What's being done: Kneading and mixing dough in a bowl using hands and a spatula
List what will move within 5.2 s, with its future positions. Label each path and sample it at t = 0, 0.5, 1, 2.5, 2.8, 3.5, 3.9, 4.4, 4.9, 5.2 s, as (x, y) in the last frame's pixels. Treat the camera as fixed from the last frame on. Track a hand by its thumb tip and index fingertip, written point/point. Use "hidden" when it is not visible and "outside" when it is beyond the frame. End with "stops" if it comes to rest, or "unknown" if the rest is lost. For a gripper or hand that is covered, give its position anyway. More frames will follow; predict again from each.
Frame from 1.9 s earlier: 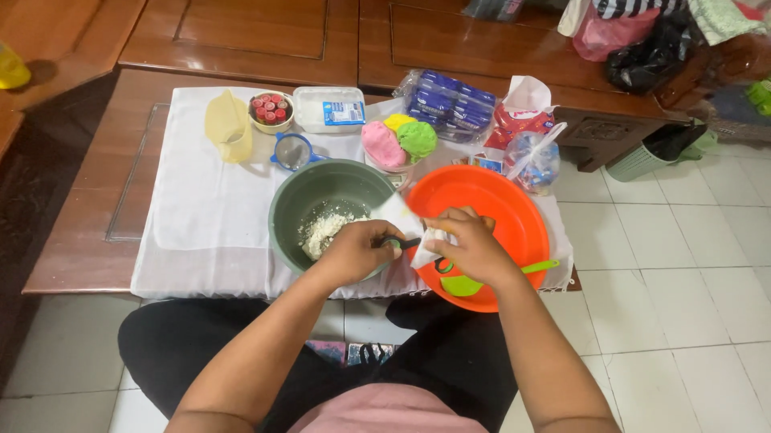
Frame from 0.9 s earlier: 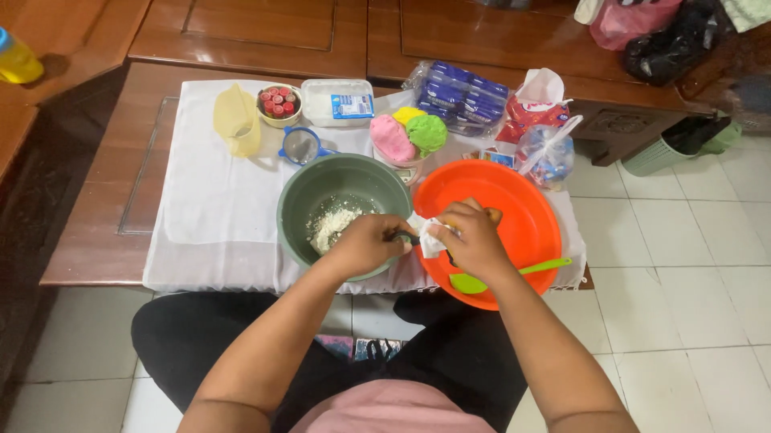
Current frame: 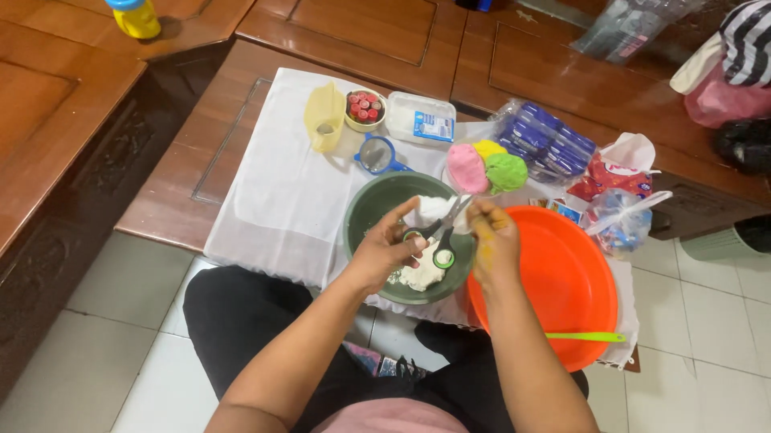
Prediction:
black and green scissors: (441, 227) (441, 236) (461, 243) (452, 254) (454, 262) (457, 242) (302, 190) (278, 198) (269, 203) (269, 203)
white tissue: (434, 208) (466, 202) (505, 194) (472, 225) (463, 238) (445, 228) (302, 201) (272, 204) (265, 212) (265, 212)
lime green spatula: (566, 336) (566, 336) (566, 336) (566, 336) (566, 336) (566, 336) (566, 336) (566, 336) (566, 336) (547, 336)
left hand: (423, 243)/(415, 203) (431, 249)/(428, 242) (441, 243)/(440, 246) (433, 246)/(432, 246) (437, 255)/(435, 256) (424, 241)/(427, 238) (289, 198)/(286, 194) (261, 192)/(249, 177) (340, 228)/(330, 218) (340, 233)/(329, 222)
right hand: (473, 212)/(477, 207) (481, 205)/(485, 200) (532, 205)/(534, 194) (489, 228)/(490, 221) (471, 246)/(474, 237) (468, 243)/(473, 219) (438, 210)/(436, 204) (482, 238)/(482, 230) (507, 275)/(511, 278) (542, 336)/(541, 323)

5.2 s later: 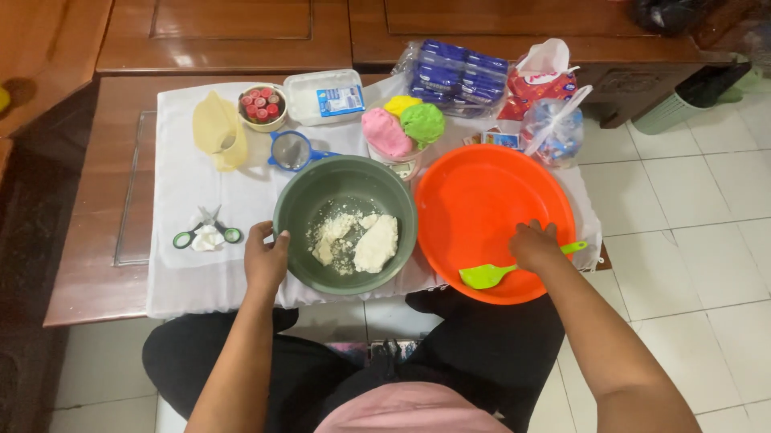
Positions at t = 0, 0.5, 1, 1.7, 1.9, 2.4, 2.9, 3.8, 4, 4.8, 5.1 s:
lime green spatula: (516, 266) (531, 204) (544, 195) (538, 190) stops
green dough lump: (422, 123) (422, 123) (422, 123) (414, 110) (428, 103) (477, 179) (443, 207) stops
pink dough lump: (384, 132) (384, 132) (384, 132) (384, 132) (384, 132) (384, 132) (384, 132) (374, 122) (372, 122) (432, 115) (493, 214)
right hand: (519, 261)/(516, 250) (532, 211)/(529, 218) (505, 178)/(514, 172) (414, 135)/(420, 99) (429, 128)/(437, 92) (471, 191)/(486, 168) (441, 207)/(451, 199) (378, 139)/(388, 111) (384, 132)/(388, 111) (436, 130)/(450, 108) (492, 225)/(505, 201)

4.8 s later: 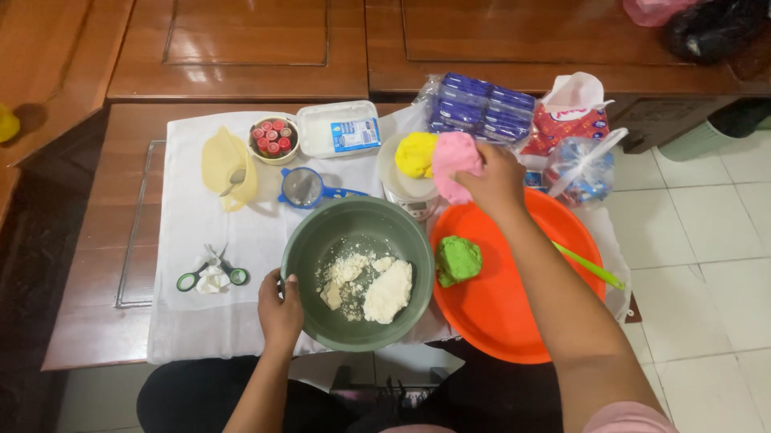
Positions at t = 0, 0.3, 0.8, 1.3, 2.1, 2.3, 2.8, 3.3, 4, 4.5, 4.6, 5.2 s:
pink dough lump: (455, 165) (518, 269) (507, 314) stops
yellow dough lump: (416, 154) (416, 154) (416, 154) (416, 154) (416, 154) (416, 154) (424, 154) (417, 158) (545, 230) (507, 220) stops
right hand: (458, 177)/(474, 153) (518, 279)/(531, 251) (527, 295)/(527, 280) (555, 307)/(552, 295) (539, 280)/(539, 280) (487, 269)/(486, 265) (431, 163)/(449, 129) (422, 168)/(429, 139) (551, 232)/(571, 223) (510, 224)/(532, 217) (507, 217)/(530, 211) (561, 247)/(555, 245)

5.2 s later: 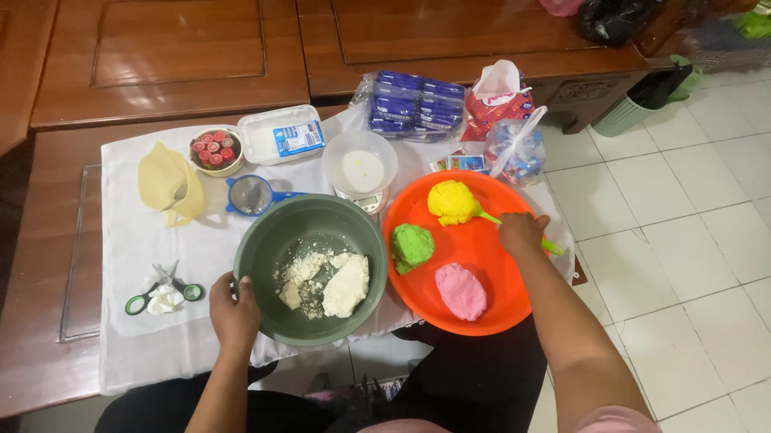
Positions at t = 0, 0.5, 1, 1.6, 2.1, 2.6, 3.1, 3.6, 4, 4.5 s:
lime green spatula: (501, 223) (521, 213) (528, 213) (523, 222) stops
right hand: (505, 222)/(501, 222) (520, 209)/(514, 216) (527, 211)/(524, 213) (450, 206)/(447, 204) (447, 208)/(448, 210) (399, 169)/(400, 171) (375, 163)/(375, 171) (395, 170)/(392, 174) (387, 162)/(388, 169) (418, 220)/(421, 221)

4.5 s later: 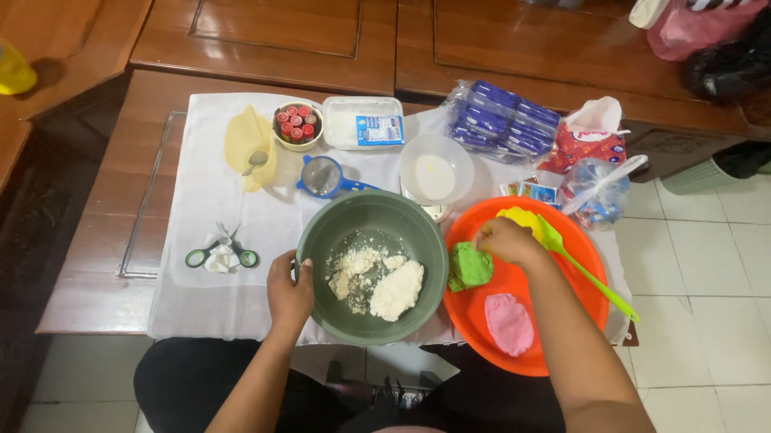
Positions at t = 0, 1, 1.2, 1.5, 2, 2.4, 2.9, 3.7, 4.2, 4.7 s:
clear plastic bowl: (436, 170) (436, 170) (436, 170) (436, 170) (446, 165) (374, 239) (393, 281) (397, 279) (361, 265) (363, 269)
left hand: (308, 263)/(299, 253) (310, 265)/(300, 255) (311, 264)/(301, 253) (312, 264)/(301, 254) (319, 250)/(305, 235) (353, 254)/(344, 243) (363, 304)/(364, 281) (365, 303)/(362, 283) (346, 296)/(339, 279) (343, 298)/(337, 279)
right hand: (478, 245)/(478, 246) (408, 277)/(411, 273) (378, 284)/(389, 289) (424, 243)/(423, 230) (451, 197)/(452, 196) (384, 300)/(388, 296) (407, 280)/(386, 253) (414, 292)/(393, 272) (533, 246)/(536, 223) (552, 245)/(546, 234)

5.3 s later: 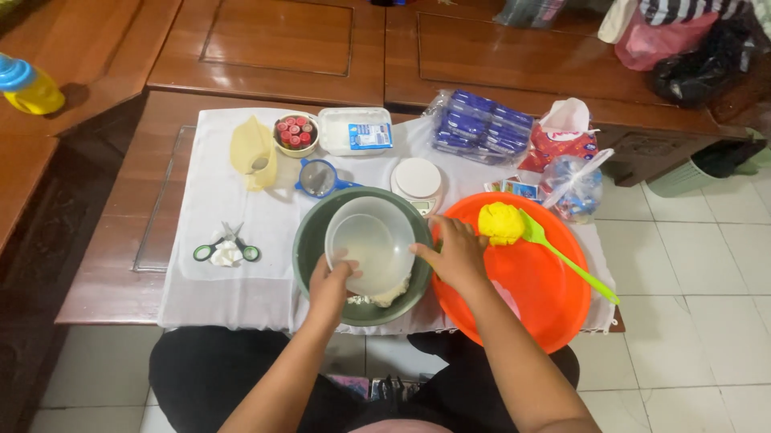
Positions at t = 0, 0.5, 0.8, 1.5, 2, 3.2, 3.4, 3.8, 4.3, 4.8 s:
clear plastic bowl: (370, 245) (429, 164) (419, 168) stops
white dough lump: (389, 289) (389, 289) (389, 289) (389, 289) (389, 289) (389, 289) (389, 289) (389, 289) (371, 300) (360, 304)
left hand: (350, 267)/(343, 251) (315, 241)/(289, 219) (310, 259)/(284, 247) (304, 264)/(291, 257) (308, 270)/(291, 260) (301, 277)/(294, 261) (301, 276)/(295, 261) (302, 270)/(301, 257) (306, 259)/(308, 246) (309, 261)/(299, 250)
right hand: (417, 249)/(431, 228) (464, 176)/(467, 180) (455, 178)/(462, 181) (569, 236)/(581, 240) (541, 217)/(551, 211) (599, 305)/(602, 315) (591, 299)/(604, 313) (491, 247)/(496, 245) (380, 315)/(369, 279) (371, 321)/(358, 285)

